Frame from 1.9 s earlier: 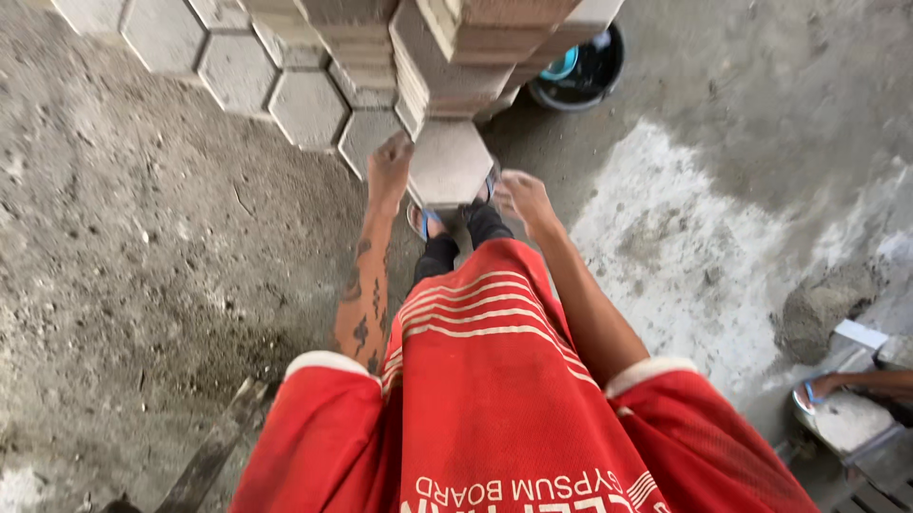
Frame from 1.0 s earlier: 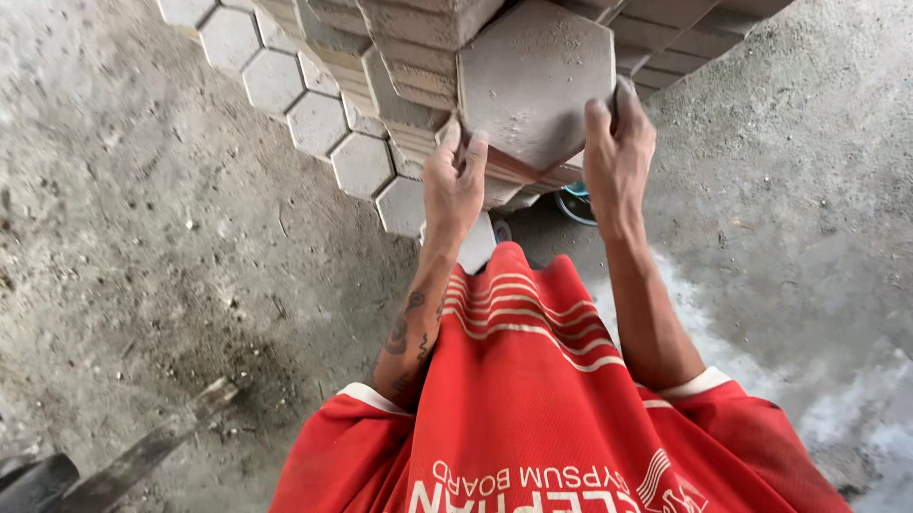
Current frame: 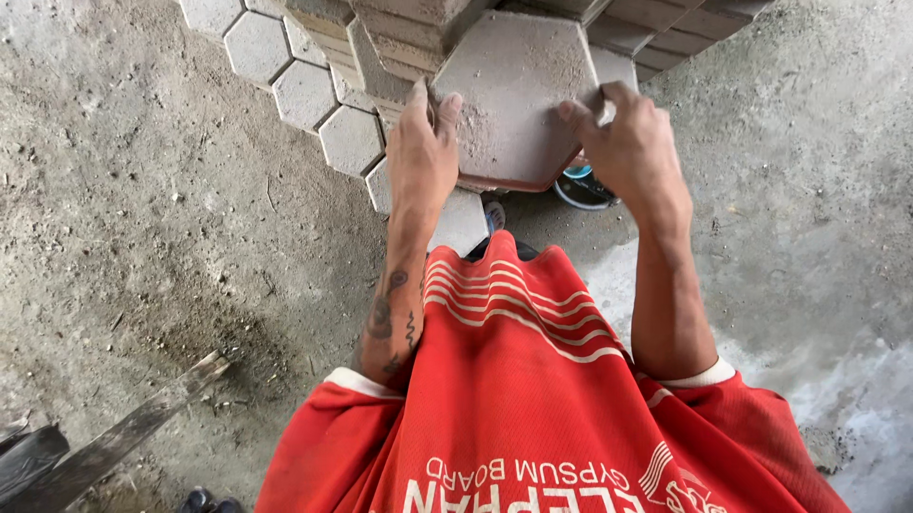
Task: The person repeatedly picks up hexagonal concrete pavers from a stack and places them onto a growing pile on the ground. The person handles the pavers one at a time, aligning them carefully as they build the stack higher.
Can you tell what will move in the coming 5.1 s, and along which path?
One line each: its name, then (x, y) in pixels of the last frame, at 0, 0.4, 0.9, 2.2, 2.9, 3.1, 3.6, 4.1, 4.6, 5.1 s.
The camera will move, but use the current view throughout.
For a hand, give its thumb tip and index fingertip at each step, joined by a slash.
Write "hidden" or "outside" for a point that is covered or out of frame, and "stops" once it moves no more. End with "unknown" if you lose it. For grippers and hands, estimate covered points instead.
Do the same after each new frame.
hexagonal concrete paver: (514, 97) (514, 115) (490, 184) (450, 247) (452, 228) (457, 229) (457, 229) (457, 229) (457, 229) hidden
rough hexagonal concrete paver: hidden hidden hidden hidden hidden hidden (517, 90) (502, 118) (500, 124) (466, 228)
left hand: (458, 95)/(419, 79) (455, 104)/(421, 80) (436, 171)/(418, 134) (416, 250)/(412, 228) (416, 228)/(412, 206) (411, 229)/(405, 211) (464, 148)/(446, 127) (447, 118)/(425, 98) (440, 119)/(426, 100) (416, 216)/(410, 193)
right hand: (563, 106)/(587, 121) (556, 109)/(586, 132) (545, 190)/(558, 201) (478, 258)/(490, 253) (481, 242)/(484, 233) (508, 240)/(518, 232) (580, 102)/(566, 103) (549, 131)/(572, 101) (551, 123)/(571, 112) (503, 236)/(523, 220)

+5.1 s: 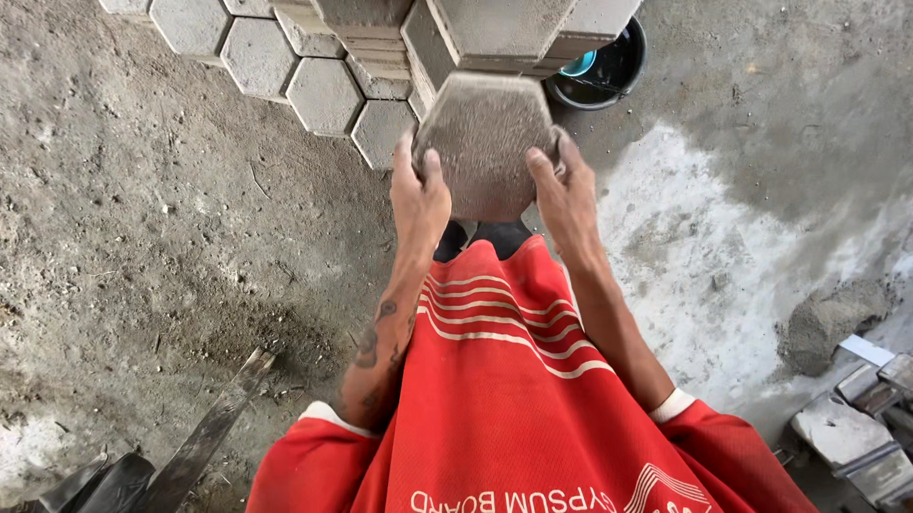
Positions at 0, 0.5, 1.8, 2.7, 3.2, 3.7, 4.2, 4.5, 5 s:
rough hexagonal concrete paver: (486, 150) (461, 167) (482, 157) (482, 157) hidden hidden hidden hidden hidden
hexagonal concrete paver: (502, 17) hidden outside (494, 29) (483, 140) (466, 176) stops
left hand: (426, 149)/(410, 124) (419, 171)/(407, 155) (449, 77)/(431, 58) (456, 74)/(411, 41) (438, 149)/(416, 115) (424, 179)/(409, 157) (422, 177)/(406, 151) (420, 176)/(407, 151) (423, 183)/(409, 159)
right hand: (533, 148)/(550, 124) (493, 166)/(507, 151) outside/(594, 4) (544, 8)/(550, 13) (534, 144)/(527, 128) (508, 180)/(521, 162) (510, 165)/(520, 147) (511, 168)/(519, 154) (502, 180)/(529, 155)

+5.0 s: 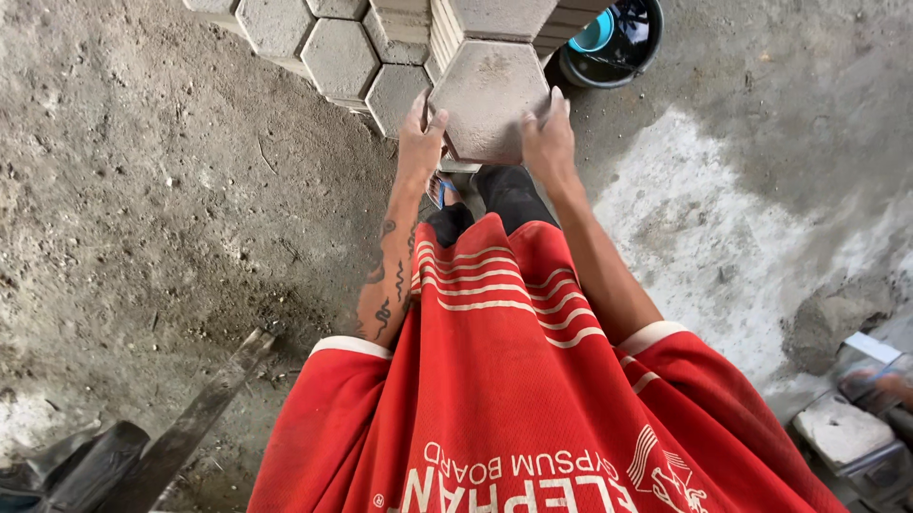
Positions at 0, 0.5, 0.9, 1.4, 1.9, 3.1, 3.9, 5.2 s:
hexagonal concrete paver: hidden hidden hidden hidden hidden outside (261, 18) (414, 76)
left hand: (445, 111)/(431, 90) (411, 88)/(403, 73) outside unknown
right hand: (527, 112)/(556, 88) (471, 105)/(497, 60) outside unknown

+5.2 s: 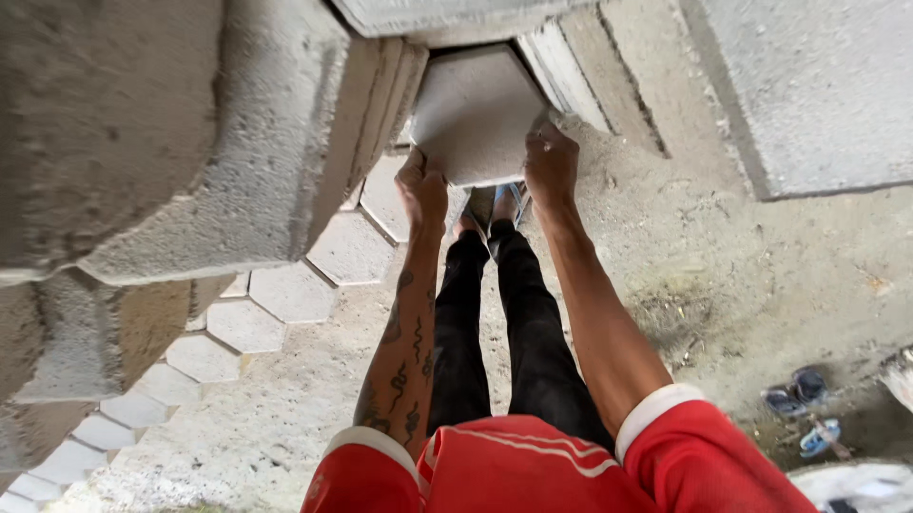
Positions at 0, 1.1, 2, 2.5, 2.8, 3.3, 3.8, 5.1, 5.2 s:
left hand: (437, 160)/(445, 166) (442, 233)/(433, 215) unknown
right hand: (531, 143)/(521, 133) (530, 218)/(528, 207) unknown

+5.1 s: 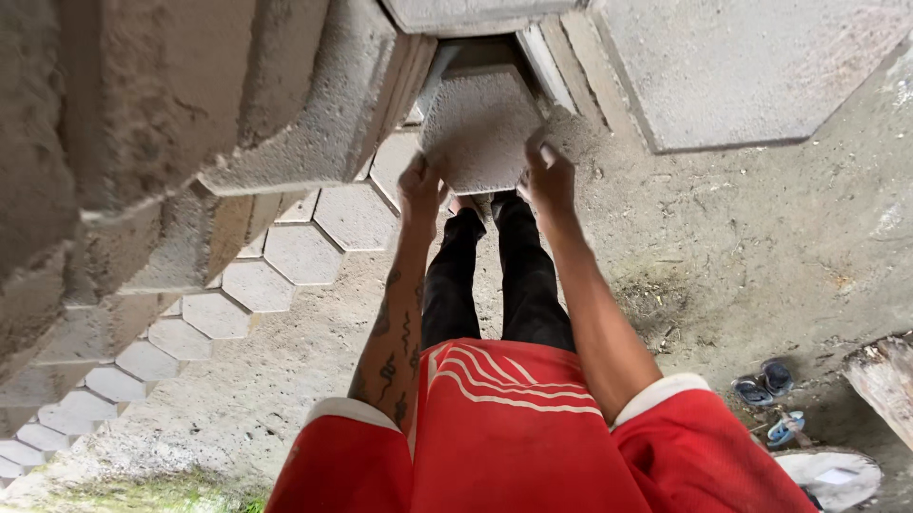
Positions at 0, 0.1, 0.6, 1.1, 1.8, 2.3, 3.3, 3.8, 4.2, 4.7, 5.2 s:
hexagonal concrete paver: (481, 131) (479, 135) (477, 113) (474, 81) (474, 81) (474, 81) (474, 81) (474, 81) (474, 81) (474, 81) hidden
hexagonal concrete paver: hidden hidden hidden outside hidden hidden (115, 455) (470, 306) (479, 174) (486, 145) (473, 116)
left hand: (441, 161)/(439, 152) (446, 159)/(444, 171) (435, 140)/(437, 161) (395, 272)/(394, 233) unknown
right hand: (525, 134)/(534, 138) (513, 139)/(518, 146) (522, 130)/(519, 133) (510, 286)/(504, 248) unknown

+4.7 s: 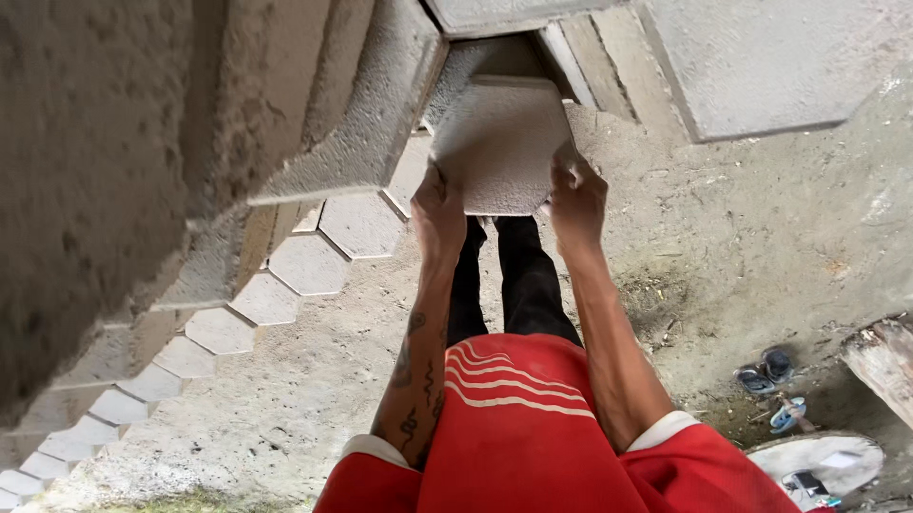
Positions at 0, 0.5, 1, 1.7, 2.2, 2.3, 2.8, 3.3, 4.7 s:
hexagonal concrete paver: (502, 148) (491, 120) (492, 115) outside outside outside outside hidden hidden
hexagonal concrete paver: hidden hidden hidden hidden hidden hidden hidden outside (501, 128)
left hand: (452, 186)/(443, 169) (438, 154)/(450, 151) (437, 145)/(445, 144) outside unknown
right hand: (556, 162)/(564, 155) (551, 125)/(552, 125) (550, 134)/(548, 135) unknown

